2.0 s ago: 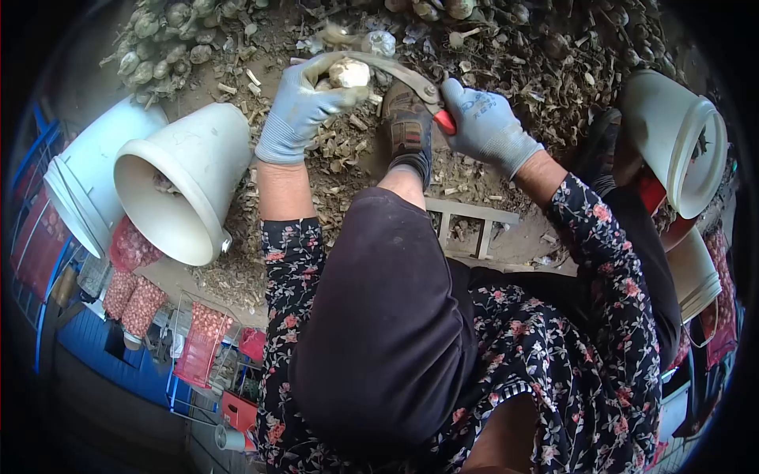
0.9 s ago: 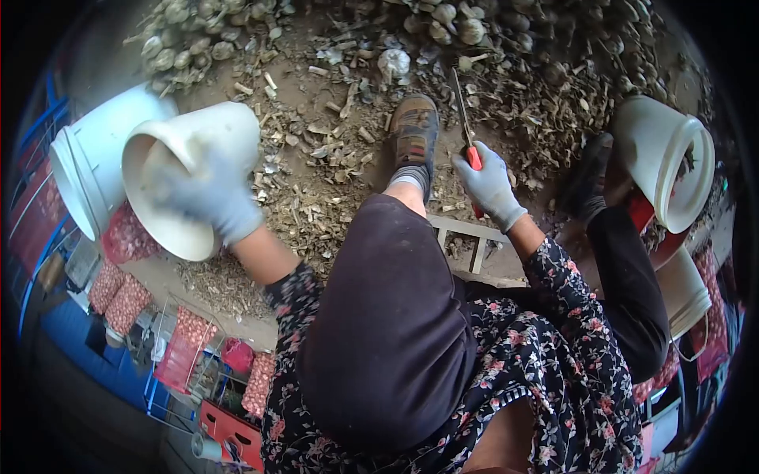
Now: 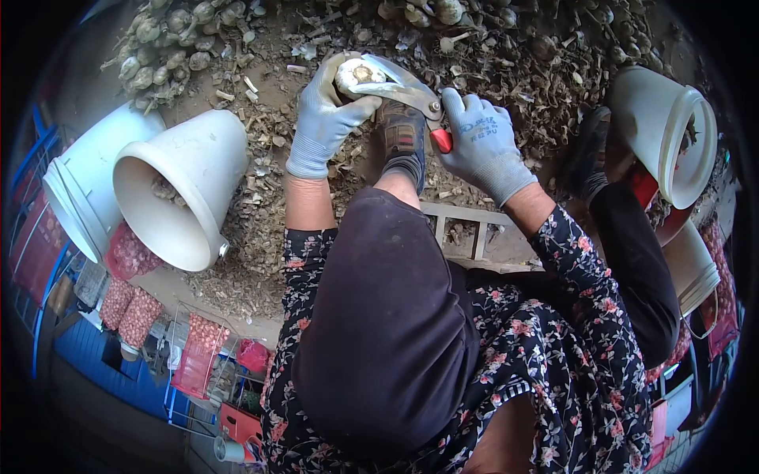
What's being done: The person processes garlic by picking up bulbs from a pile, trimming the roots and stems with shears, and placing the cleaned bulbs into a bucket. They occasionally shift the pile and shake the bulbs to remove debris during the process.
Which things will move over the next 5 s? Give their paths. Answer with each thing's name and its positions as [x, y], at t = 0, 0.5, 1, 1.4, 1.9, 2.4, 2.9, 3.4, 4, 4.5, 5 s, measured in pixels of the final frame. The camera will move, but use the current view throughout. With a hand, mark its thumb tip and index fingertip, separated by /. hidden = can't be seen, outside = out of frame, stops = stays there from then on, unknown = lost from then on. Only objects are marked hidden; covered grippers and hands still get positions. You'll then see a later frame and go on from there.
red-handled shears: [431, 107] [425, 126] [465, 105] [481, 90] [474, 102] [471, 105] [502, 97] [476, 111] [441, 101] [454, 101] [420, 104]
white garlic bulb: [357, 77] [334, 85] [140, 246] hidden hidden hidden hidden hidden hidden hidden hidden
large white garlic bulb: [449, 9] [449, 9] [449, 9] [441, 11] [422, 21] stops
small garlic bulb: hidden hidden hidden hidden [371, 54] [371, 54] [371, 54] [371, 54] [369, 62] [356, 62] [372, 78]
handful of small garlic bulbs: hidden hidden hidden outside [372, 24] [373, 34] [137, 146] hidden hidden hidden hidden
left hand: [379, 99]/[359, 58] [345, 94]/[333, 71] [154, 215]/[127, 235] [423, 35]/[426, 6] [310, 83]/[318, 69] [387, 45]/[347, 25] [126, 135]/[134, 130] [302, 60]/[302, 44] [386, 73]/[369, 44] [384, 72]/[366, 48] [359, 64]/[368, 67]
right hand: [431, 136]/[451, 106] [421, 154]/[438, 127] [452, 125]/[468, 124] [467, 108]/[483, 111] [462, 122]/[477, 121] [458, 127]/[472, 127] [482, 115]/[493, 119] [471, 137]/[480, 128] [440, 130]/[463, 109] [453, 126]/[468, 118] [409, 135]/[435, 110]

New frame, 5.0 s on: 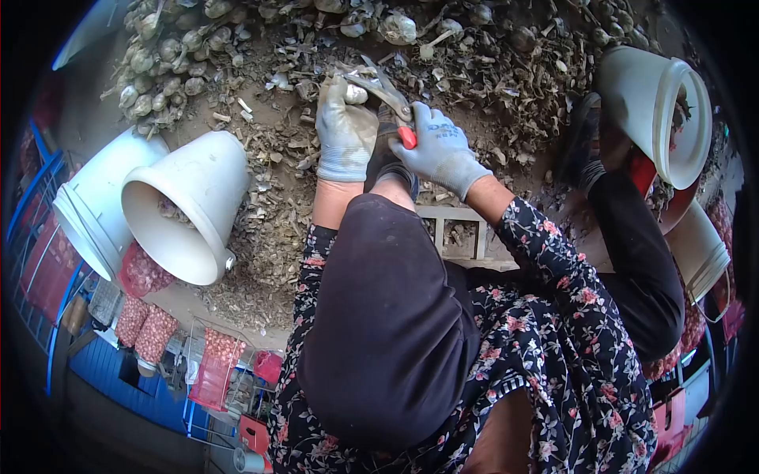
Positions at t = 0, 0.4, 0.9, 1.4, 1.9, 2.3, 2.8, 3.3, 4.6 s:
red-handled shears: [402, 110] [419, 117] [430, 54] [464, 98] [437, 99] [422, 109] [428, 119] [356, 125] [397, 85]
large white garlic bulb: [398, 28] [398, 28] [398, 28] [383, 42] [362, 62] [348, 76] [250, 140] [307, 124] hidden
small garlic bulb: [351, 91] [372, 92] [376, 104] hidden hidden hidden hidden hidden hidden
left hand: [337, 79]/[347, 81] [362, 82]/[362, 75] [370, 78]/[377, 92] [390, 39]/[390, 18] [385, 88]/[368, 52] [376, 92]/[357, 65] [275, 151]/[251, 125] [340, 130]/[295, 102] [349, 67]/[331, 45]
right hand: [393, 142]/[418, 115] [406, 141]/[421, 128] [448, 78]/[458, 56] [458, 122]/[475, 116] [440, 126]/[456, 99] [432, 137]/[438, 111] [430, 141]/[443, 131] [359, 162]/[375, 139] [399, 116]/[415, 97]

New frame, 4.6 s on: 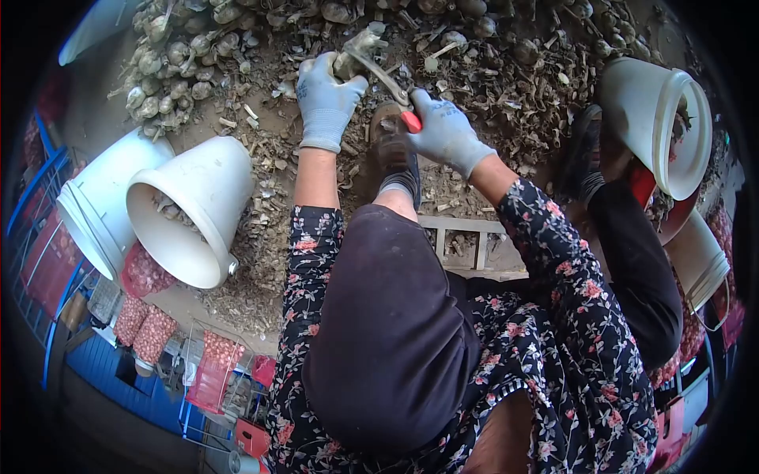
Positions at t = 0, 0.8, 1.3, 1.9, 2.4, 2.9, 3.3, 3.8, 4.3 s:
red-handled shears: [401, 97] [430, 120] [445, 129] [497, 87] [519, 101] [471, 112] [456, 119] [476, 116] [515, 80]
dusty garlic bulb: [347, 65] [368, 90] [379, 102] [434, 124] hidden hidden hidden hidden hidden
small garlic bulb: hidden hidden hidden hidden hidden [424, 63] [398, 83] [145, 239] hidden
left hand: [354, 78]/[337, 56] [386, 110]/[383, 85] [396, 127]/[397, 93] [449, 105]/[449, 108] [463, 52]/[463, 40] [425, 81]/[422, 52] [415, 101]/[409, 68] [157, 226]/[132, 244] [472, 44]/[482, 15]
right hand: [403, 128]/[419, 109] [433, 150]/[450, 122] [453, 153]/[464, 129] [501, 109]/[520, 90] [510, 123]/[526, 120] [472, 140]/[484, 121] [466, 145]/[477, 124] [473, 139]/[483, 130] [502, 96]/[506, 100]

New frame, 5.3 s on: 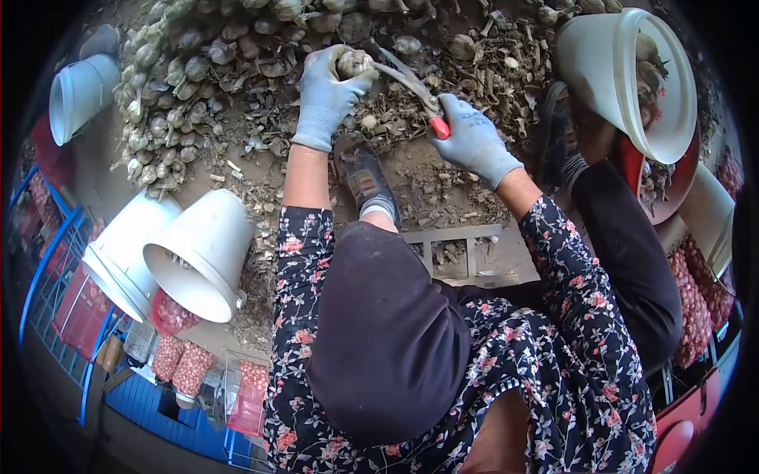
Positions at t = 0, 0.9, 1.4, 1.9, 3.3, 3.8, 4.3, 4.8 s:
red-handled shears: [431, 104] [402, 121] [382, 140] [436, 117] [384, 148] [374, 143] [372, 132] [369, 145]
beige garlic bulb: [353, 65] [315, 115] [298, 123] [356, 122] hidden hidden hidden hidden
garlic bulb with short stem: hidden hidden hidden hidden [280, 117] [296, 120] [296, 133] [308, 141]
left hand: [368, 70]/[345, 51] [325, 109]/[325, 107] [307, 134]/[296, 98] [366, 134]/[365, 102] [295, 135]/[272, 103] [313, 130]/[280, 107] [313, 141]/[283, 120] [323, 151]/[297, 131]
right hand: [432, 126]/[442, 110] [402, 147]/[417, 132] [393, 165]/[402, 143] [432, 142]/[447, 134] [368, 181]/[384, 160] [368, 167]/[381, 145] [382, 154]/[392, 133] [382, 170]/[394, 150]

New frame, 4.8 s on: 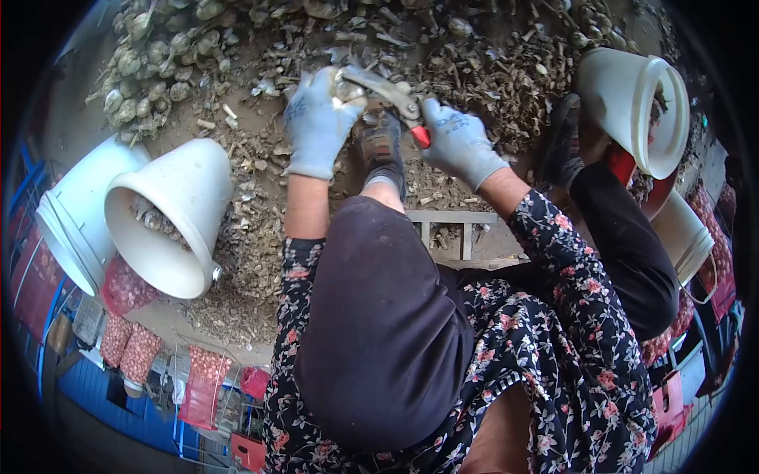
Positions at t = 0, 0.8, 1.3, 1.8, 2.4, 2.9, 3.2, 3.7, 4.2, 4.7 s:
red-handled shears: [408, 108] [455, 134] [466, 121] [459, 111] [421, 70] [453, 92] [415, 88] [377, 100] [392, 106] [391, 109]
dusty garlic bulb: hidden outside [140, 162] hidden hidden hidden hidden hidden hidden hidden
large garlic bulb with brown roots: hidden hidden hidden hidden [328, 10] [303, 32] [303, 72] [311, 85] [325, 87] [334, 90]
left hand: [361, 102]/[337, 74] [484, 34]/[473, 19] [145, 151]/[140, 149] [256, 62]/[226, 47] [315, 158]/[307, 154] [318, 29]/[320, 34] [325, 83]/[294, 71] [336, 94]/[292, 67] [354, 98]/[319, 71] [356, 108]/[314, 72]
right hand: [418, 135]/[432, 118] [452, 157]/[464, 153] [462, 145]/[470, 135] [466, 129]/[467, 116] [433, 87]/[444, 73] [462, 106]/[469, 98] [422, 110]/[433, 99] [384, 133]/[399, 100] [399, 136]/[410, 113] [398, 136]/[406, 93]

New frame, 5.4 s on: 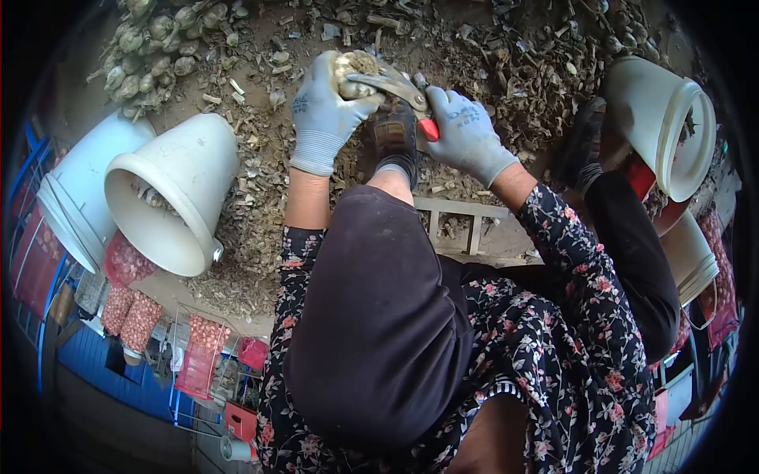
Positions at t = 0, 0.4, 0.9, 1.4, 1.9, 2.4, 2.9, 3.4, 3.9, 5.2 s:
red-handled shears: [417, 100] [425, 97] [372, 143] [461, 60] outside outside outside [463, 10] [433, 21] [441, 9]
large garlic bulb with brown roots: [355, 75] [298, 72] [264, 140] [136, 228] hidden hidden hidden hidden hidden hidden
large dirty garlic bulb: hidden hidden hidden hidden outside outside outside outside [336, 3] [101, 185]
left hand: [377, 95]/[336, 56] [327, 99]/[294, 54] [252, 181]/[232, 127] [131, 222]/[116, 231] outside outside outside outside [375, 24]/outside [113, 150]/[89, 170]
right hand: [423, 126]/[433, 98] [416, 134]/[432, 112] [355, 212]/[376, 154] [482, 122]/[500, 96] [443, 36]/[459, 18] [452, 16]/outside [449, 24]/outside [473, 38]/[486, 17] [457, 49]/[466, 28] [435, 43]/[451, 54]

